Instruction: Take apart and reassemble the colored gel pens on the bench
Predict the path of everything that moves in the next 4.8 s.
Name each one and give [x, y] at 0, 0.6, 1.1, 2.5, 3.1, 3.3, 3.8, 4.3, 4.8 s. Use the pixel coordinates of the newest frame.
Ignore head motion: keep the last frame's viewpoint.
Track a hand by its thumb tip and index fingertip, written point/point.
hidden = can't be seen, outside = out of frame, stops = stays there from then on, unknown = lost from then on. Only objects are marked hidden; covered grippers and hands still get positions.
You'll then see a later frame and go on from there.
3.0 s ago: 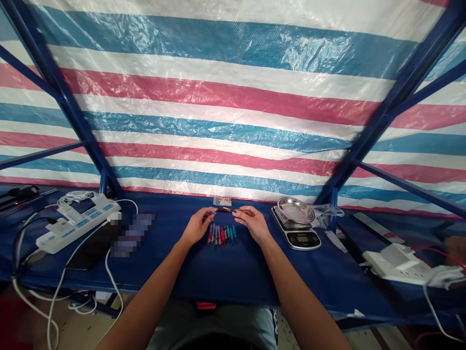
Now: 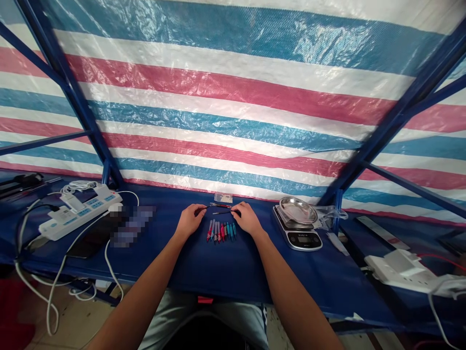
blue gel pen (barrel): [200, 210] [203, 212] [204, 214] [207, 213] [210, 217] [211, 218] [214, 221] [216, 221] [218, 221]
blue pen grip section: hidden hidden hidden [230, 226] [231, 212] [231, 211] [223, 218] stops
left hand: [205, 210]/[207, 208] [206, 205]/[205, 205] [206, 206]/[206, 205] [208, 206]/[208, 206] [215, 216]/[218, 214] [216, 218]/[219, 215] [218, 222]/[218, 210] stops
right hand: [234, 211]/[232, 211] [221, 246]/[220, 226] [222, 246]/[219, 226] [227, 234]/[226, 220] [237, 211]/[232, 209] [238, 208]/[231, 210] [227, 219]/[226, 215] [227, 220]/[226, 224] [227, 221]/[223, 220]

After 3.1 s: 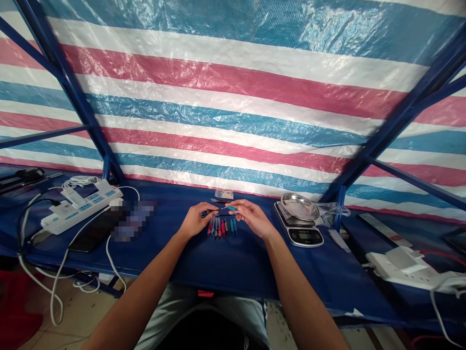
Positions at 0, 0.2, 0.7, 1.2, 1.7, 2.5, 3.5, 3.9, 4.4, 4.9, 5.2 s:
blue gel pen (barrel): [210, 212] [210, 213] [214, 216] [216, 216] [218, 216] [194, 202] [186, 210] stops
red gel pen (barrel): [210, 227] [210, 227] [210, 227] [210, 227] [210, 227] [210, 227] [207, 211] [207, 210] [211, 209] [207, 201] [208, 205]
blue pen grip section: [232, 208] [231, 207] [224, 214] [223, 216] [224, 216] [198, 198] hidden hidden hidden hidden hidden
left hand: [216, 212]/[219, 210] [216, 214]/[219, 211] [218, 217]/[219, 206] [218, 218]/[219, 208] [218, 218]/[219, 209] [194, 204]/[193, 203] [209, 214]/[210, 208] [210, 212]/[213, 208] [214, 212]/[219, 207] [207, 201]/[208, 195] [206, 200]/[206, 199]
right hand: [238, 207]/[233, 205] [239, 204]/[232, 206] [228, 214]/[226, 211] [227, 216]/[227, 220] [227, 217]/[223, 216] [235, 213]/[231, 214] [234, 212]/[229, 213] [233, 213]/[228, 214] [233, 208]/[228, 208] [229, 216]/[227, 212] [223, 245]/[219, 221]

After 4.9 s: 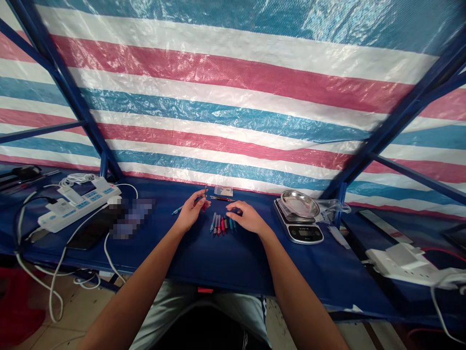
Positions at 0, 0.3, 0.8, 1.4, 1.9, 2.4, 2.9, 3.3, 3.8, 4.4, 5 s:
red gel pen (barrel): [206, 198] [206, 202] [205, 200] [206, 206] [211, 211] [207, 207] [206, 208] [207, 207] [208, 208] [210, 210] [214, 210]
red-ink pen refill: hidden hidden hidden hidden hidden [227, 199] [236, 200] [240, 201] [243, 205] [223, 212] [223, 210]
left hand: [206, 198]/[207, 192] [205, 198]/[205, 196] [209, 201]/[209, 199] [211, 206]/[213, 202] [217, 213]/[222, 210] [213, 208]/[215, 206] [212, 208]/[214, 206] [213, 210]/[215, 202] [214, 211]/[215, 203] [216, 212]/[217, 208] [215, 214]/[218, 206]
right hand: [228, 214]/[226, 209] [222, 242]/[218, 218] [223, 224]/[223, 210] [221, 229]/[223, 212] [229, 209]/[227, 208] [236, 203]/[232, 201] [248, 206]/[242, 206] [249, 205]/[245, 202] [251, 213]/[249, 211] [234, 215]/[226, 213] [232, 210]/[226, 208]

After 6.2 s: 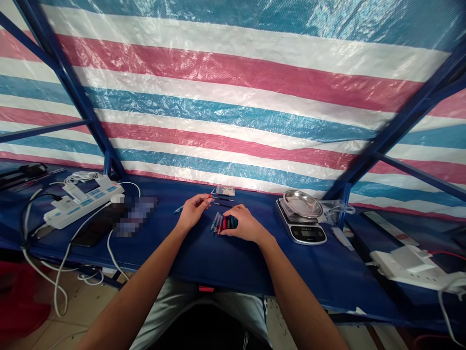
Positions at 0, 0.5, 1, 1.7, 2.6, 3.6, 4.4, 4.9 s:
red gel pen (barrel): [209, 197] [208, 200] [210, 202] [215, 206] [220, 208] [221, 201] stops
red pen grip section: [224, 224] [224, 225] [230, 206] [230, 204] [226, 208] [230, 202] stops
left hand: [211, 199]/[212, 199] [211, 201]/[213, 201] [213, 203]/[215, 202] [217, 209]/[220, 206] [218, 214]/[221, 204] [211, 199]/[213, 204] [212, 202]/[213, 200] [213, 203]/[210, 193]
right hand: [222, 235]/[223, 218] [222, 240]/[223, 218] [231, 211]/[228, 206] [237, 204]/[233, 203] [229, 211]/[227, 208] [236, 205]/[233, 202] stops

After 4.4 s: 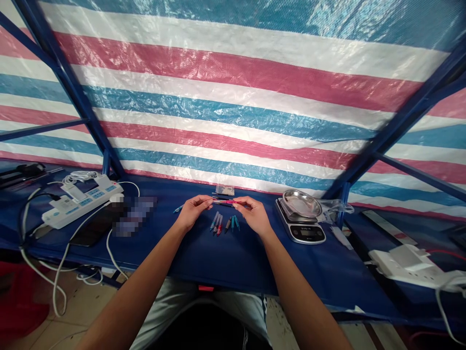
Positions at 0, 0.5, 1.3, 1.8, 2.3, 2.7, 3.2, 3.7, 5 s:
red gel pen (barrel): [221, 201] [223, 201] [203, 203] [189, 191] [185, 195] [188, 200] stops
teal-blue gel pen (barrel): [214, 221] [214, 221] [214, 221] [214, 221] [214, 221] [214, 221] [214, 219] [209, 207] [209, 199]
red pen grip section: [230, 202] [230, 202] [206, 212] hidden hidden hidden hidden hidden hidden
left hand: [212, 201]/[212, 200] [213, 203]/[210, 192] [198, 192]/[195, 184] [192, 190]/[189, 182] [185, 194]/[179, 192] [187, 198]/[186, 189] [216, 218]/[218, 213] [209, 211]/[213, 207] [209, 198]/[209, 189]
right hand: [235, 204]/[233, 201] [235, 204]/[233, 201] [230, 206]/[228, 206] [230, 208]/[228, 209] [230, 208]/[228, 209] [232, 207]/[230, 209] [236, 206]/[232, 206] [238, 208]/[234, 211] [232, 237]/[228, 215]

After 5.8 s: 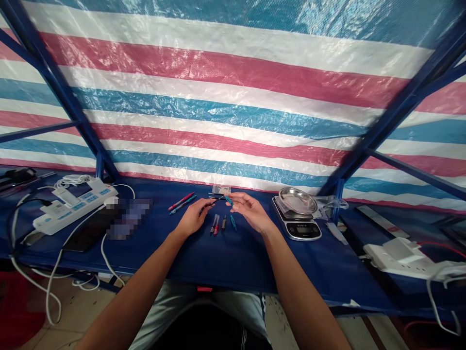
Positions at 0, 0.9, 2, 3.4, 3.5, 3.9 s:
teal-blue gel pen (barrel): [208, 204] [209, 208] [209, 201] [214, 202] [200, 193] [184, 197]
teal-blue pen grip section: [229, 199] [229, 203] [221, 204] [220, 199] [206, 190] [189, 195]
left hand: [212, 207]/[217, 201] [213, 211]/[217, 201] [210, 203]/[210, 202] [211, 206]/[214, 201] [198, 198]/[200, 193] [180, 197]/[181, 196]

